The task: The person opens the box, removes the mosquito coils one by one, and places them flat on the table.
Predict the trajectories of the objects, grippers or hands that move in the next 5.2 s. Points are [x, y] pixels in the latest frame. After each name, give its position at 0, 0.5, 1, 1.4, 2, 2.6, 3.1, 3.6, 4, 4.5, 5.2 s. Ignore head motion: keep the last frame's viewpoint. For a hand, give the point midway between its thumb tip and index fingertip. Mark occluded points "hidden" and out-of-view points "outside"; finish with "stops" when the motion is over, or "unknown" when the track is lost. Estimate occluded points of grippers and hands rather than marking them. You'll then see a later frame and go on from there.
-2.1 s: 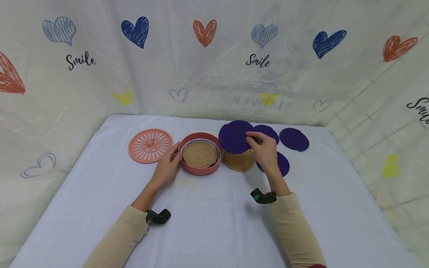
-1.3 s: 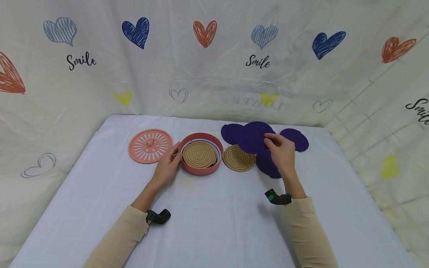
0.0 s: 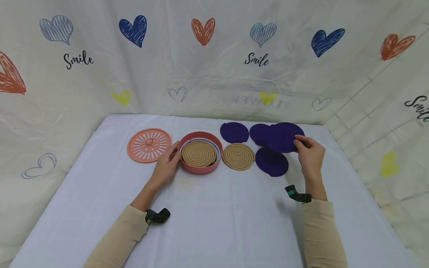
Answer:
purple mosquito coil: [286, 138] [294, 140] [301, 144] [304, 147] [306, 152] [306, 157] [305, 160] stops
right hand: [301, 138] [309, 141] [317, 144] [320, 148] [323, 153] [322, 157] [320, 159] [320, 161] [321, 164] [324, 165] [326, 164]

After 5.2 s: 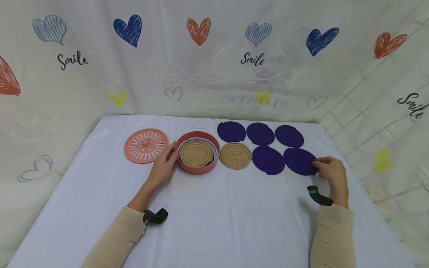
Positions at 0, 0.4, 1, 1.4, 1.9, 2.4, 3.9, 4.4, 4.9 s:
right hand: [322, 162] [322, 161] [323, 156] [321, 150] [318, 146] [314, 143] [297, 136] [284, 132] [271, 130]

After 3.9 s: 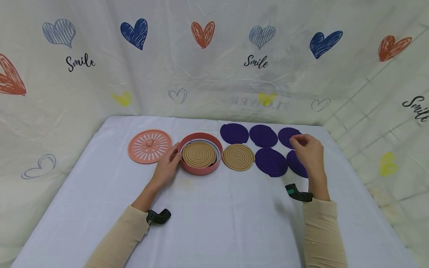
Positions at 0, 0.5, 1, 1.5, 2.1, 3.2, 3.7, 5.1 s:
right hand: [300, 138] [287, 134] [274, 131] [263, 130] [248, 129] [228, 132] [222, 135] [212, 145]

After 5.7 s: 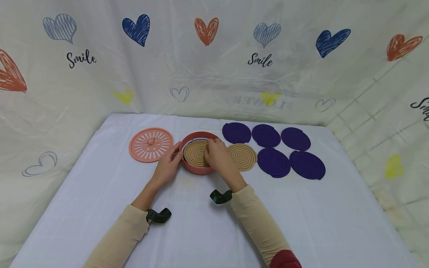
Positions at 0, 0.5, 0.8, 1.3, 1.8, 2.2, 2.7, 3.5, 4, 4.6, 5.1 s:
tan mosquito coil: [200, 154] [199, 154] [199, 155] [198, 154] [199, 153] [199, 152] [198, 152] [199, 151] [200, 148] [202, 144] [208, 143]
right hand: [213, 149] [212, 148] [211, 146] [212, 142] [213, 140] [213, 141] [211, 145] [212, 145] [214, 142] [218, 138] [224, 138]

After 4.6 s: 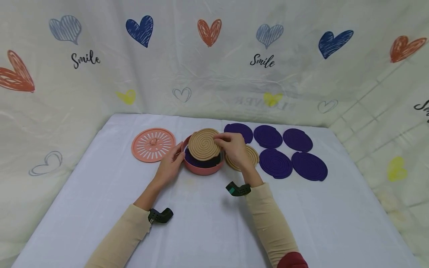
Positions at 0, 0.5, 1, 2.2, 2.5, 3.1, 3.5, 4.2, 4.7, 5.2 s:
tan mosquito coil: [204, 144] [210, 144] [213, 145] [227, 146] [231, 148] [238, 152] [242, 155] [247, 161] [246, 172] [244, 178]
right hand: [220, 139] [226, 138] [228, 140] [244, 143] [248, 145] [256, 149] [260, 151] [265, 158] [264, 167] [262, 172]

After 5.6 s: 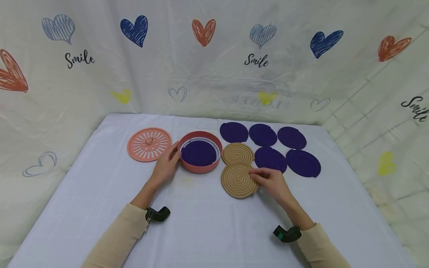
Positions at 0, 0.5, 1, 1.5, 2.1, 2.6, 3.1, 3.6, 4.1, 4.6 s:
right hand: [256, 175] [257, 178] [257, 181] [258, 178] [259, 178] [260, 179] [262, 179] [264, 177] [264, 170] [259, 164]

